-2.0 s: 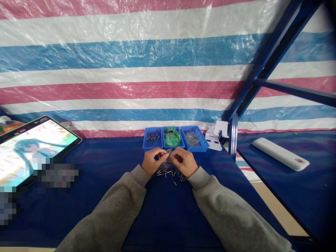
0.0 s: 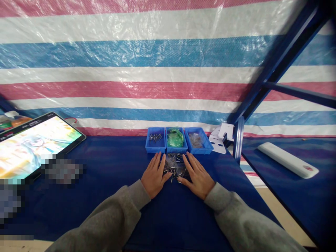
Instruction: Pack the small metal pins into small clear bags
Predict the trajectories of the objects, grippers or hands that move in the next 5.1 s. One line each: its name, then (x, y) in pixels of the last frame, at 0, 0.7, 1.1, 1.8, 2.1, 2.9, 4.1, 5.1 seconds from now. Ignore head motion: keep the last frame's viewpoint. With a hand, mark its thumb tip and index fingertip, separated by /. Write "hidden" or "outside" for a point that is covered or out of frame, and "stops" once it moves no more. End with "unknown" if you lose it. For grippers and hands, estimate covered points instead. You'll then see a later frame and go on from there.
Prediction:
left hand: (171, 174)/(167, 156) (175, 179)/(171, 159) (173, 172)/(172, 158) (173, 172)/(171, 157) (170, 157)/(173, 151) (165, 152)/(169, 152) (165, 153)/(170, 153) (171, 154)/(173, 153)
right hand: (179, 179)/(182, 156) (177, 175)/(179, 157) (177, 172)/(178, 157) (178, 172)/(179, 156) (182, 156)/(181, 154) (187, 158)/(187, 159) (187, 160)/(185, 159) (181, 150)/(179, 150)

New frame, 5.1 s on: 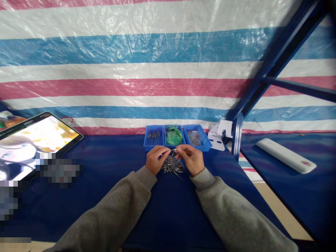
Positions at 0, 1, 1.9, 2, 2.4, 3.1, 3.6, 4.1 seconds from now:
right hand: (179, 149)/(178, 149) (179, 149)/(176, 150) (178, 151)/(176, 153) (177, 152)/(175, 153) (175, 154)/(173, 156) (180, 150)/(177, 152) (176, 154)/(173, 154) (178, 152)/(175, 149)

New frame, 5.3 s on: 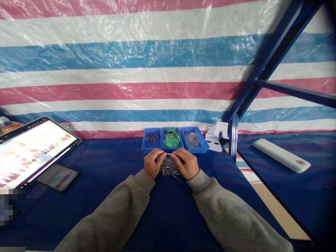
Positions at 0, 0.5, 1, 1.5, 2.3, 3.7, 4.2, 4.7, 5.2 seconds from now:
small metal pin: (169, 154) (169, 154) (171, 151) (169, 156) (170, 152) (152, 138) hidden hidden hidden
left hand: (165, 155)/(165, 156) (166, 156)/(167, 154) (166, 155)/(170, 152) (166, 156)/(165, 153) (165, 155)/(167, 152) (155, 142)/(155, 135) (158, 156)/(164, 156) (160, 156)/(166, 156) (165, 155)/(169, 153)

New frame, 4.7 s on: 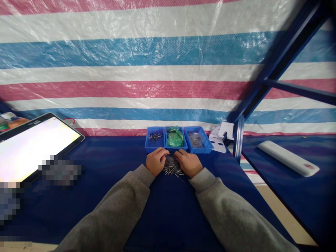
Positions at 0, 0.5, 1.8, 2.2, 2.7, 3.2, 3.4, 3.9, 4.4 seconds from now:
left hand: (164, 155)/(170, 155) (169, 154)/(173, 152) stops

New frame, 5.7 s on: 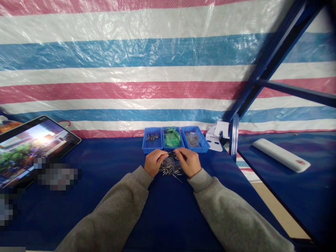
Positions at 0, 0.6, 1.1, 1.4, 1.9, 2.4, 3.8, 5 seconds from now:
small metal pin: (171, 152) (169, 153) (169, 155) (170, 150) (171, 149) (169, 154) (169, 156) (158, 149)
left hand: (167, 155)/(168, 155) (166, 155)/(167, 156) (166, 155)/(167, 157) (165, 154)/(168, 151) (166, 155)/(170, 150) (166, 155)/(168, 150) (167, 156)/(168, 151) (156, 151)/(162, 150)
right hand: (177, 152)/(173, 152) (174, 154)/(172, 156) (173, 156)/(171, 157) (175, 153)/(172, 152) (177, 152)/(174, 151) (173, 156)/(170, 157) (173, 156)/(170, 157) (167, 161)/(172, 161)

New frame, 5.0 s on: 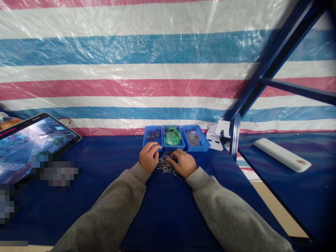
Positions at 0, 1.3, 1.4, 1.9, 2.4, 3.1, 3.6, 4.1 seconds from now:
small metal pin: (159, 147) (169, 152) (169, 153) (167, 151) (166, 150) (165, 149) hidden hidden
small clear bag: (167, 158) (173, 155) (172, 156) (170, 156) (170, 154) (169, 151) (170, 156) (183, 149)
left hand: (157, 149)/(163, 148) (169, 154)/(170, 153) (168, 154)/(169, 154) (166, 153)/(169, 152) (165, 151)/(168, 151) (167, 151)/(163, 143) (168, 153)/(168, 151) (162, 150)/(163, 148)
right hand: (168, 159)/(172, 159) (178, 152)/(176, 153) (177, 152)/(175, 154) (175, 154)/(173, 155) (176, 156)/(170, 152) (175, 156)/(170, 149) (175, 154)/(174, 155) (185, 148)/(186, 147)

